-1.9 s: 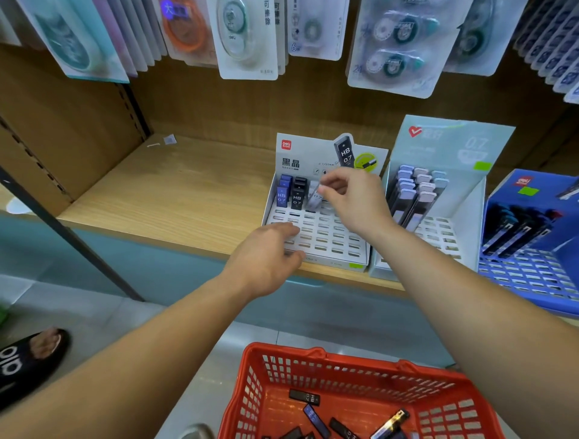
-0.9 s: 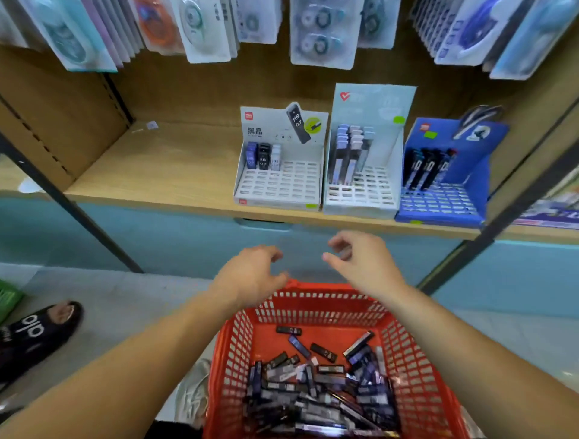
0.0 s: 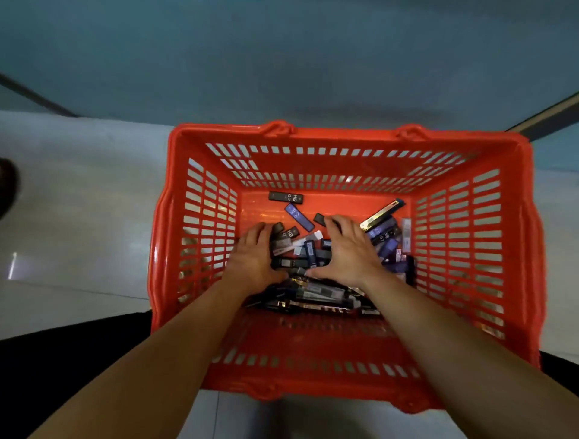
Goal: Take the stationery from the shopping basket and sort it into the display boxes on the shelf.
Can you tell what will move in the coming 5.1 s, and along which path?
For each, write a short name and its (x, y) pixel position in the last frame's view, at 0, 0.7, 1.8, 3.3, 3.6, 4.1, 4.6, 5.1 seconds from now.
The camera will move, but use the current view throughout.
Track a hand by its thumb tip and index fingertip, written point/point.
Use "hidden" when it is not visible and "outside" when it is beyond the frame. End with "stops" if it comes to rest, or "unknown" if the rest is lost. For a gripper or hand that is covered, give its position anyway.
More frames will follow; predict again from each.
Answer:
long blue-grey lead case: hidden hidden (334, 231) (331, 237) (328, 239) (329, 245) (315, 243) (313, 247)
long pale pink lead case: hidden hidden (290, 218) (288, 208) (292, 208) (285, 208) stops
bunch of dark lead cases: hidden hidden (281, 233) (283, 222) (285, 222) (284, 224) (287, 223) (282, 220)
left hand: (286, 277)/(268, 222) (287, 268)/(272, 237) (290, 242)/(290, 241) (297, 215)/(300, 234) (308, 225)/(305, 232) (298, 226)/(299, 230) (309, 223)/(303, 223) (301, 226)/(298, 232)
right hand: (304, 272)/(325, 215) (301, 260)/(320, 229) (319, 243)/(321, 235) (309, 236)/(312, 225) (302, 239)/(307, 225) (306, 239)/(308, 229) (305, 239)/(298, 228) (315, 248)/(307, 231)

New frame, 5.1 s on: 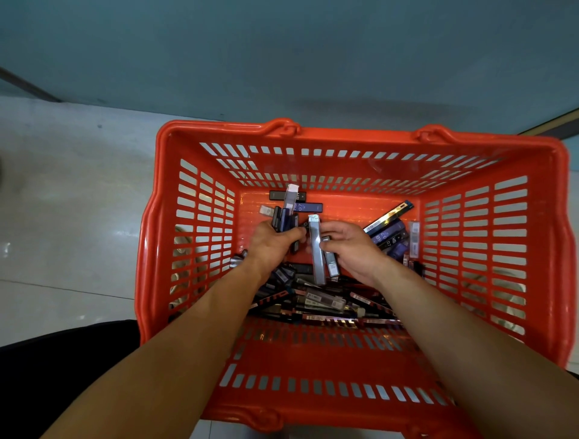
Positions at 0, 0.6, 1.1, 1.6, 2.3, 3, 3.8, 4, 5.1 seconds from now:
black HB lead case: hidden (350, 261) (372, 274) hidden hidden hidden hidden outside outside
long blue-grey lead case: (317, 249) (323, 244) (333, 246) hidden hidden hidden hidden hidden hidden
long pale pink lead case: (289, 204) (304, 189) (336, 101) hidden hidden hidden hidden hidden hidden
bunch of dark lead cases: (284, 220) (298, 211) (303, 159) hidden hidden hidden hidden hidden hidden
left hand: (304, 227)/(301, 233) (330, 228)/(320, 226) (358, 213)/(337, 203) unknown
right hand: (319, 250)/(310, 232) (328, 240)/(324, 221) (423, 199)/(390, 218) unknown

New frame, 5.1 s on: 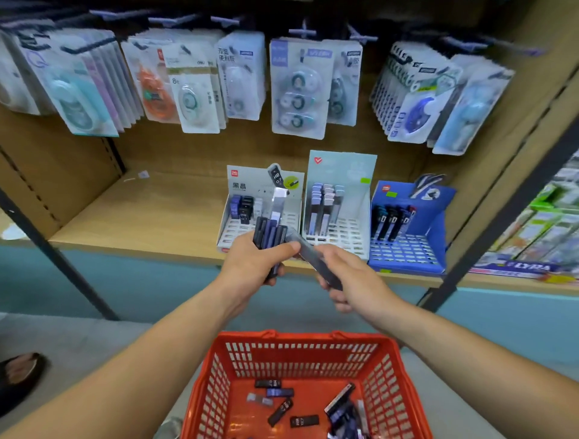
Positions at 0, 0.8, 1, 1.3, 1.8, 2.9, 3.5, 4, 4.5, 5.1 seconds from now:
long blue-grey lead case: (314, 259) (341, 275) (344, 272) (361, 228) (346, 204) (342, 208) stops
long pale pink lead case: (276, 211) (314, 213) (315, 214) (305, 223) (299, 223) (315, 225) (309, 218) (347, 224) (354, 234) (338, 223)
bunch of dark lead cases: (269, 234) (303, 235) (304, 235) (294, 239) (290, 239) (306, 240) (302, 236) (329, 242) (303, 239) (306, 248)
left hand: (298, 244)/(292, 243) (328, 249)/(319, 251) (329, 248)/(316, 250) (312, 252)/(300, 253) (307, 250)/(296, 250) (319, 248)/(313, 246) (317, 243)/(309, 244) (345, 258)/(336, 255) (321, 250)/(309, 249) (316, 259)/(311, 254)
right hand: (320, 251)/(305, 258) (333, 255)/(330, 234) (337, 255)/(332, 230) (366, 215)/(371, 200) (353, 198)/(358, 190) (351, 204)/(343, 192) (347, 212)/(342, 188) (350, 216)/(350, 229) (365, 212)/(370, 207) (348, 214)/(350, 211)

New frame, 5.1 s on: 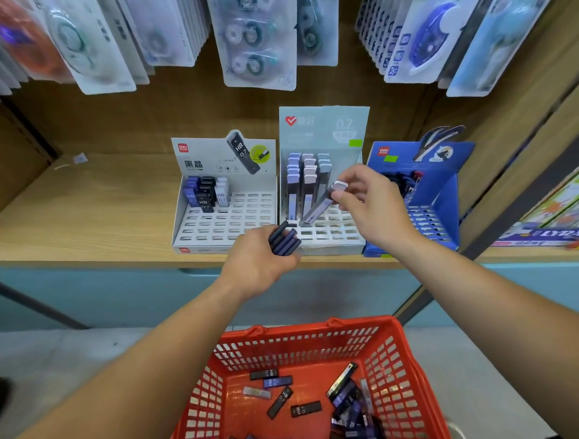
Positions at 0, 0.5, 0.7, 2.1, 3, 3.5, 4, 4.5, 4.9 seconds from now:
long pale pink lead case: (322, 205) (313, 202) (309, 202) stops
black HB lead case: hidden hidden hidden (287, 250) (256, 247) (201, 204) (202, 207) stops
purple lead case: hidden hidden hidden hidden hidden hidden hidden (153, 250) (185, 237)
purple lead case: hidden hidden hidden hidden hidden hidden hidden (146, 233) (164, 225)
bunch of dark lead cases: (284, 241) (282, 237) (282, 238) (237, 241) (184, 236) (134, 235) (136, 237) (140, 232) (153, 225)
left hand: (298, 254)/(291, 247) (297, 250)/(288, 241) (297, 252)/(288, 243) (276, 261)/(255, 253) (207, 249)/(207, 245) (154, 232)/(156, 228) (154, 236)/(159, 233) (161, 231)/(168, 229) (176, 224)/(189, 228)
right hand: (334, 192)/(337, 188) (319, 190)/(313, 180) (318, 185)/(308, 179) (303, 238)/(286, 241) (254, 245)/(244, 221) (201, 194)/(197, 185) (199, 201)/(193, 197) (180, 206)/(167, 206) (205, 218)/(184, 211)

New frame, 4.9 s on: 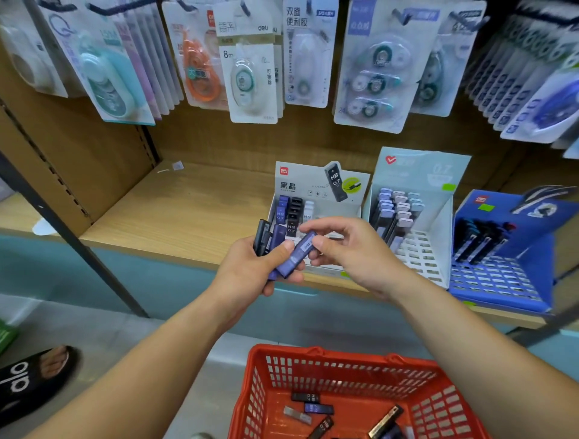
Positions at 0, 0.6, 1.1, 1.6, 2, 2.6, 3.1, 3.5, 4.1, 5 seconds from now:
purple lead case: (297, 254) (315, 279) (302, 224) (279, 216) stops
purple lead case: (277, 240) (284, 244) (249, 249) (240, 251) (242, 248) (243, 243) (265, 249) (279, 239) (305, 243) (277, 222)
bunch of dark lead cases: (268, 239) (278, 243) (242, 248) (234, 250) (235, 248) (236, 241) (251, 235) (246, 225) (229, 233) (214, 243)
left hand: (290, 241)/(296, 246) (305, 260)/(300, 253) (263, 258)/(259, 259) (250, 258)/(250, 257) (250, 256)/(251, 256) (253, 247)/(253, 248) (276, 244)/(279, 241) (276, 237)/(267, 232) (242, 237)/(251, 228) (225, 244)/(232, 244)
right hand: (313, 240)/(300, 231) (325, 288)/(314, 257) (299, 212)/(297, 199) (283, 209)/(280, 201) (279, 209)/(276, 205) (276, 209)/(273, 207) (275, 233)/(267, 225) (286, 238)/(281, 234) (299, 241)/(282, 226) (281, 215)/(277, 208)

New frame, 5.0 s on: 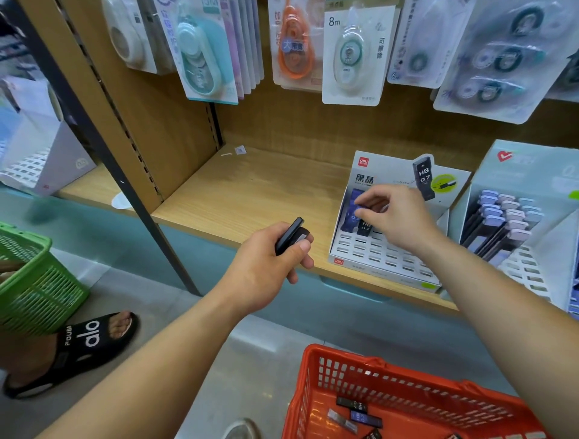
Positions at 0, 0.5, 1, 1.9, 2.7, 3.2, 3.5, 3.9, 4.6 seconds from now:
black HB lead case: hidden hidden (336, 234) (385, 230) (371, 231) (365, 230) (368, 231) (368, 231) hidden
black HB lead case: hidden hidden (319, 233) (341, 232) (313, 235) (315, 237) (324, 243) (350, 244) (371, 251)
left hand: (304, 238)/(310, 238) (307, 233)/(305, 229) (336, 244)/(339, 235) (347, 233)/(358, 233) (320, 238)/(317, 229) (322, 242)/(321, 234) (329, 246)/(335, 241) (353, 247)/(349, 239) (361, 250)/(368, 242)
right hand: (357, 211)/(353, 203) (346, 213)/(340, 207) (341, 228)/(339, 222) (390, 227)/(400, 211) (377, 226)/(374, 217) (368, 227)/(363, 219) (372, 220)/(360, 214) (371, 242)/(371, 247) (376, 230)/(370, 218)

